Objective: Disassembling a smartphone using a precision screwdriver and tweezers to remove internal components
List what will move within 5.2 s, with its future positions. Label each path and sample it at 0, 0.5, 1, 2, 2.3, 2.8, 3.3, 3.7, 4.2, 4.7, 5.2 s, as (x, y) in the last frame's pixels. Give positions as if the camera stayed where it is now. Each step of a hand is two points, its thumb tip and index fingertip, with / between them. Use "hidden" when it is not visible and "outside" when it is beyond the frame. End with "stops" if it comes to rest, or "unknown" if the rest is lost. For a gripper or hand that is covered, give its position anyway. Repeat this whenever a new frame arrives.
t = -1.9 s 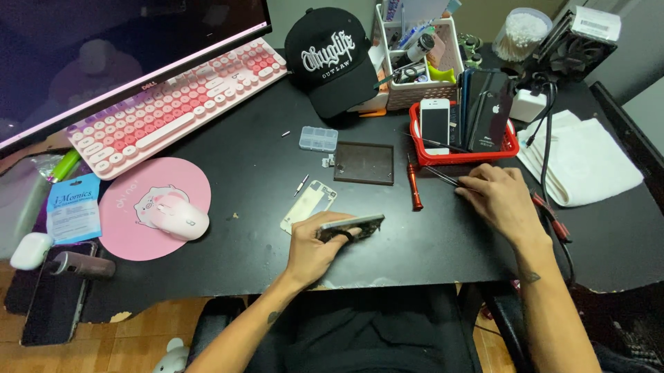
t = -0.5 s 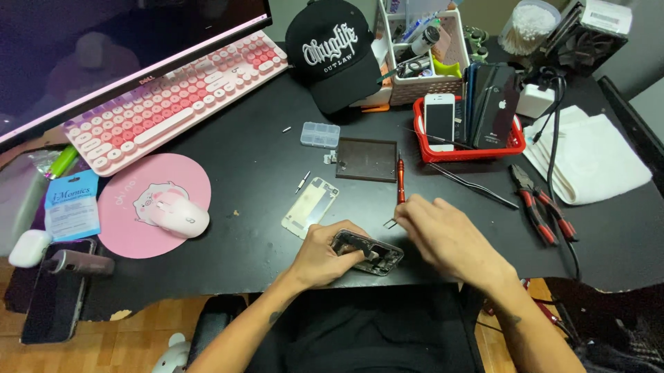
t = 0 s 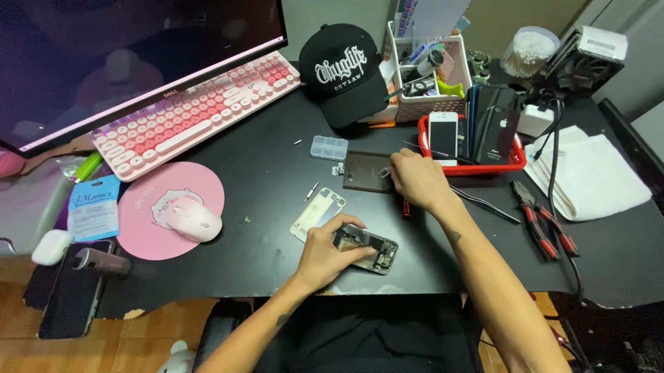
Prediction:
right hand: (392, 170)/(395, 170) (393, 170)/(392, 167) (385, 257)/(377, 237) (388, 273)/(380, 222) (386, 272)/(381, 225) (381, 270)/(378, 226) (382, 266)/(377, 223) (382, 267)/(377, 225) (383, 260)/(377, 221) stops

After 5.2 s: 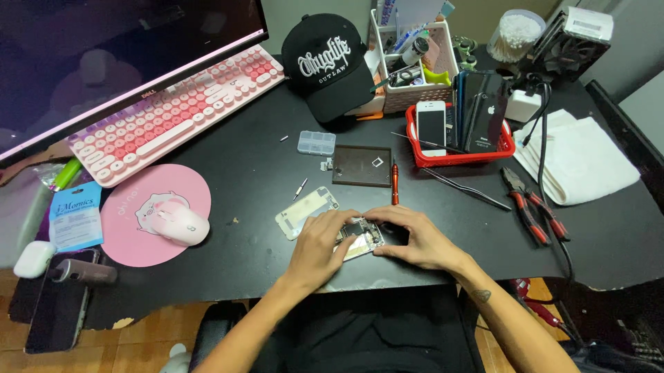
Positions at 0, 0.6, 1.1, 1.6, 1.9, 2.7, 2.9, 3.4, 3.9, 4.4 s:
phone logic board: (353, 229) (354, 233) (354, 228) (355, 231) (358, 225) (359, 227) (351, 229) (342, 230) (333, 219) (360, 227)
left hand: (354, 238)/(358, 215) (360, 245)/(357, 224) (360, 236)/(362, 216) (364, 242)/(358, 218) (356, 233)/(354, 220) (354, 234)/(356, 227) (355, 234)/(349, 223) (348, 235)/(338, 220) (337, 222)/(325, 214) (354, 230)/(345, 216)
right hand: (373, 254)/(365, 219) (373, 244)/(369, 226) (377, 232)/(372, 223) (383, 233)/(374, 237) (383, 234)/(372, 238) (375, 240)/(365, 233) (370, 253)/(362, 234) (366, 248)/(357, 234) (366, 248)/(361, 240) (386, 226)/(375, 223)

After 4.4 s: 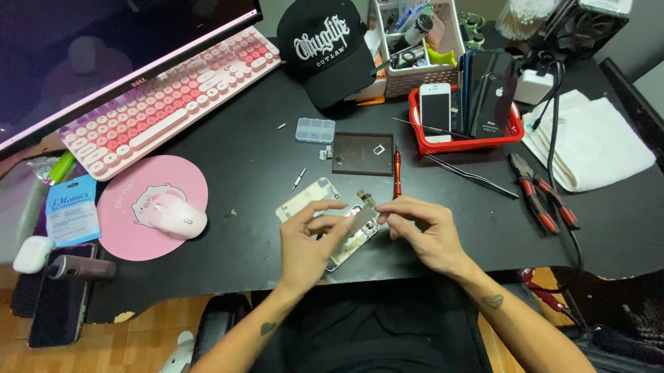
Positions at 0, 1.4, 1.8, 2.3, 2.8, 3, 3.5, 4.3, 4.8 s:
phone logic board: (360, 218) (380, 268) (381, 267) (381, 267) (375, 276) (377, 272) (382, 270) (386, 276) (385, 276)
left hand: (354, 221)/(345, 206) (375, 260)/(378, 252) (374, 260)/(378, 252) (375, 259)/(377, 252) (382, 272)/(383, 257) (381, 270)/(374, 261) (372, 258)/(381, 264) (375, 263)/(385, 269) (374, 263)/(382, 268)
right hand: (387, 216)/(376, 213) (396, 242)/(388, 241) (398, 242)/(389, 240) (396, 240)/(386, 235) (390, 242)/(381, 243) (410, 232)/(377, 235) (406, 240)/(393, 233) stops

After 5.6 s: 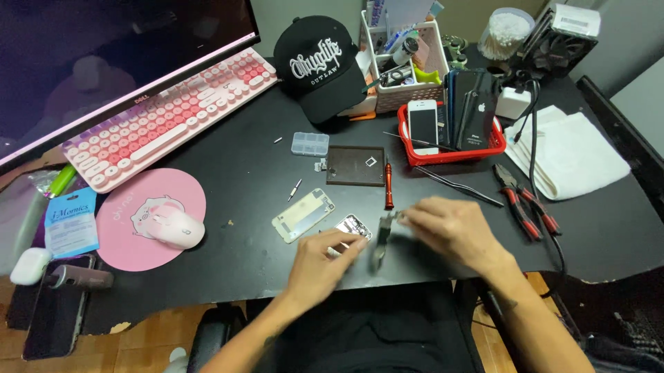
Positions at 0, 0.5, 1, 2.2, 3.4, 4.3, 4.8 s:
opened smartphone chassis: (348, 234) (346, 245) (349, 244) (410, 265) (394, 240) (387, 233) (387, 232)
phone logic board: (384, 236) (417, 202) (412, 201) (411, 191) stops
metal tweezers: (460, 186) (460, 186) (460, 186) (460, 186) (450, 183) (435, 219) (435, 219)
left hand: (363, 244)/(367, 238) (335, 237)/(324, 220) (344, 274)/(325, 236) (401, 270)/(399, 225) (394, 238)/(385, 214) (384, 236)/(375, 206) (383, 236)/(377, 201)
right hand: (404, 223)/(406, 216) (434, 180)/(433, 169) (408, 215)/(409, 196) (413, 238)/(410, 220) (462, 195)/(464, 192) (430, 222)/(438, 217) (430, 222)/(439, 218)

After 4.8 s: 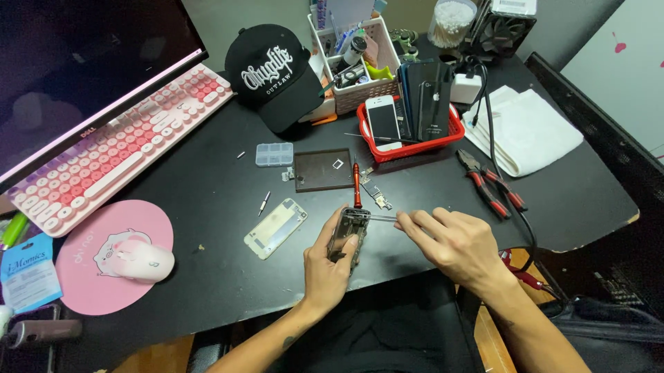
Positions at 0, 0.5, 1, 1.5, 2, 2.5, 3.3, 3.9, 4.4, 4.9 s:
opened smartphone chassis: (349, 239) (347, 239) (347, 240) (347, 239) (348, 239) (342, 240) (298, 236) (310, 243) (337, 259) (347, 257)
metal tweezers: (395, 219) (394, 217) (392, 220) (393, 221) (393, 220) (391, 222) (355, 166) (344, 169) (357, 215) (361, 220)
left hand: (355, 239)/(344, 205) (354, 237)/(342, 208) (354, 239)/(343, 205) (353, 240)/(342, 206) (355, 239)/(342, 205) (350, 238)/(335, 204) (304, 232)/(283, 211) (320, 238)/(298, 214) (349, 261)/(327, 213) (353, 257)/(354, 231)
right hand: (397, 219)/(404, 214) (397, 219)/(402, 214) (406, 218)/(402, 215) (399, 219)/(406, 217) (403, 217)/(403, 217) (396, 220)/(405, 221) (368, 169)/(369, 171) (357, 172)/(358, 170) (353, 241)/(344, 229) (363, 232)/(351, 228)

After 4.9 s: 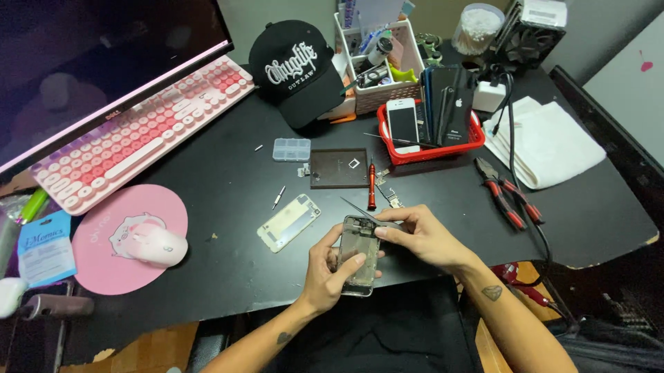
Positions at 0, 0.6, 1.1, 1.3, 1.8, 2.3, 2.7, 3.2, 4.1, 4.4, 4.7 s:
opened smartphone chassis: (359, 256) (363, 254) (363, 255) (363, 256) (363, 256) (361, 254) (360, 255) (369, 270) (380, 320) stops
metal tweezers: (376, 220) (385, 220) (382, 220) (384, 219) (391, 220) (396, 207) (402, 199) (425, 203) (452, 237) stops
left hand: (366, 256)/(367, 230) (370, 251)/(371, 227) (373, 255)/(377, 229) (374, 253)/(379, 226) (369, 253)/(372, 229) (365, 247)/(368, 226) (365, 247)/(369, 226) (375, 264)/(379, 241) (390, 321)/(389, 271) (393, 323)/(392, 276) (394, 325)/(393, 277)
right hand: (376, 232)/(364, 227) (372, 222)/(372, 220) (371, 217)/(370, 218) (372, 218)/(370, 219) (373, 218)/(370, 218) (378, 215)/(375, 212) (375, 213)/(373, 209) (386, 232)/(383, 228) (412, 282)/(395, 272) stops

